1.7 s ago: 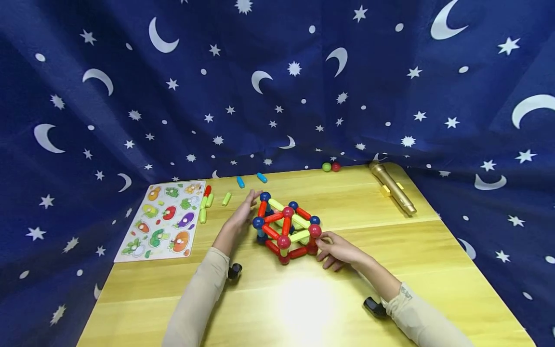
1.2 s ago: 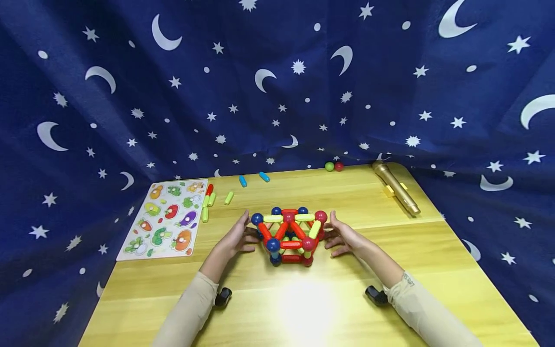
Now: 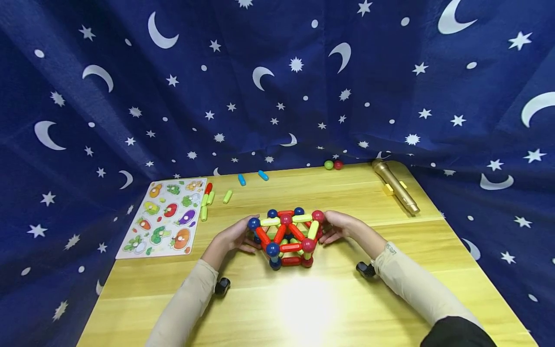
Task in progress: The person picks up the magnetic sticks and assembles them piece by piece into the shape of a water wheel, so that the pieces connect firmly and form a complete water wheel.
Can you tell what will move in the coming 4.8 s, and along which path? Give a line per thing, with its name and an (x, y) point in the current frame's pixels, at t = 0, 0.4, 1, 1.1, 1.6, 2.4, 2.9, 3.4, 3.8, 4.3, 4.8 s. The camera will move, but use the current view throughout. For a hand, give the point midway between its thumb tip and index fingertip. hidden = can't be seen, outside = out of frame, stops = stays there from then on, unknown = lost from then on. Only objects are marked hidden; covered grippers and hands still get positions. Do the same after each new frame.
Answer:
light green magnetic stick: (227, 197) (227, 197) (227, 197) (227, 197) (227, 197) (227, 197) (227, 192) (233, 199) (259, 215) (279, 244) (280, 247)
left hand: (266, 225) (269, 226) (265, 218) (264, 217) (265, 218) (265, 219) (234, 192) (237, 201) (269, 218) (290, 250) (285, 251)

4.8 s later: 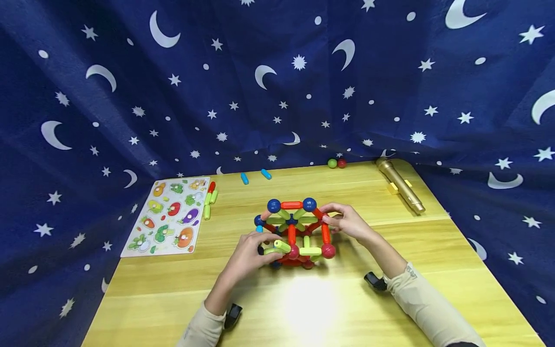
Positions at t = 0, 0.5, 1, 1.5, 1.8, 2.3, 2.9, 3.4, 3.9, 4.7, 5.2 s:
light green magnetic stick: (207, 211) (207, 211) (207, 211) (207, 211) (207, 211) (207, 211) (207, 211) (207, 211) (212, 207) (220, 201) (250, 217)
red magnetic ball: (342, 164) (342, 164) (340, 163) (341, 170) (328, 163) (268, 239) stops
left hand: (288, 250) (270, 249) (269, 250) stops
right hand: (327, 217) (327, 219) (347, 164) (346, 169) (336, 164) (276, 246) (299, 228) (331, 216) stops

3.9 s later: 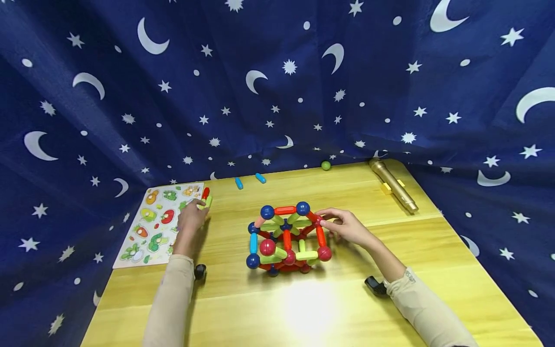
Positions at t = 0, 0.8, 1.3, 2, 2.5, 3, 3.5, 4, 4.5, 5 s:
light green magnetic stick: (205, 213) (214, 206) (243, 222) (296, 252) stops
green magnetic ball: (326, 166) (326, 166) (326, 166) (326, 166) (326, 166) (326, 166) (326, 175) (326, 207) (306, 239) (309, 245)
right hand: (325, 220) (325, 220) (325, 221) (324, 221) (325, 211) (339, 170) (332, 174) (330, 209) (311, 245) (316, 246)

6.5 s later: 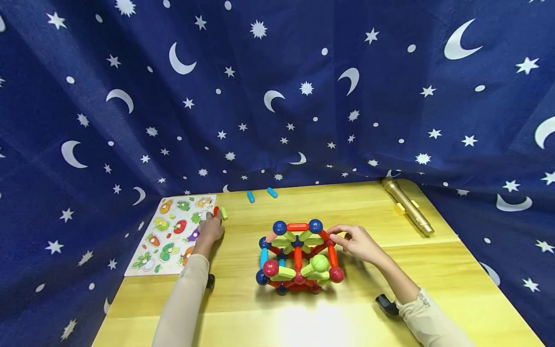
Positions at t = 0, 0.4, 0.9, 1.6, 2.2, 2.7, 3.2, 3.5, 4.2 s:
light green magnetic stick: (226, 228) (232, 240) (243, 259) (266, 266) stops
light green magnetic stick: (224, 213) (224, 213) (224, 213) (224, 213) (224, 213) (224, 213) (224, 213) (224, 214) (241, 229)
red magnetic ball: (271, 269) (271, 269) (271, 269) (271, 269) (278, 258) (277, 258) stops
left hand: (223, 220) (222, 219) (251, 258) (276, 267) (277, 264) (284, 263) (262, 237) (228, 206) (239, 217)

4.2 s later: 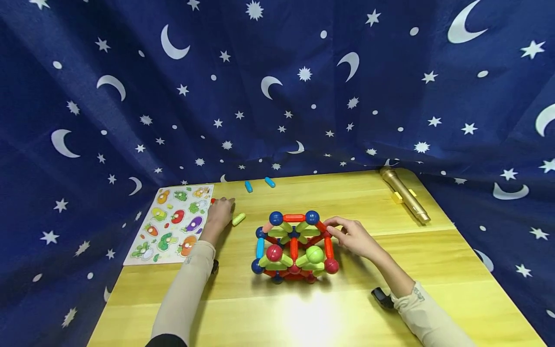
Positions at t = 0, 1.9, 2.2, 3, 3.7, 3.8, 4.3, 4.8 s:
light green magnetic stick: (238, 220) hidden (293, 253) stops
red magnetic stick: (213, 201) (213, 201) (213, 201) (243, 205) (317, 246) (316, 247) (316, 246) (322, 245)
right hand: (331, 231) (332, 232) (332, 232) (330, 231) (330, 232) (331, 231) (325, 247) (327, 250)

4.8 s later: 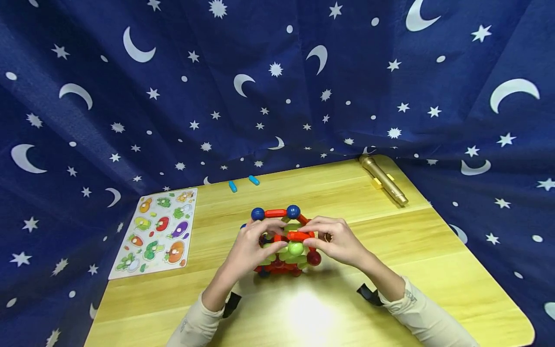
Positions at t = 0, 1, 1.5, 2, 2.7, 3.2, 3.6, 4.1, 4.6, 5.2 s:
red magnetic stick: (300, 236) (310, 247) (310, 248) (310, 248) (310, 250) (311, 248) (308, 246) stops
left hand: (291, 239) (264, 251) (286, 248) (305, 248) (304, 245) (282, 246) (262, 247) (260, 252) (229, 194) (231, 197)
right hand: (308, 240) (319, 252) (318, 253) (315, 254) stops

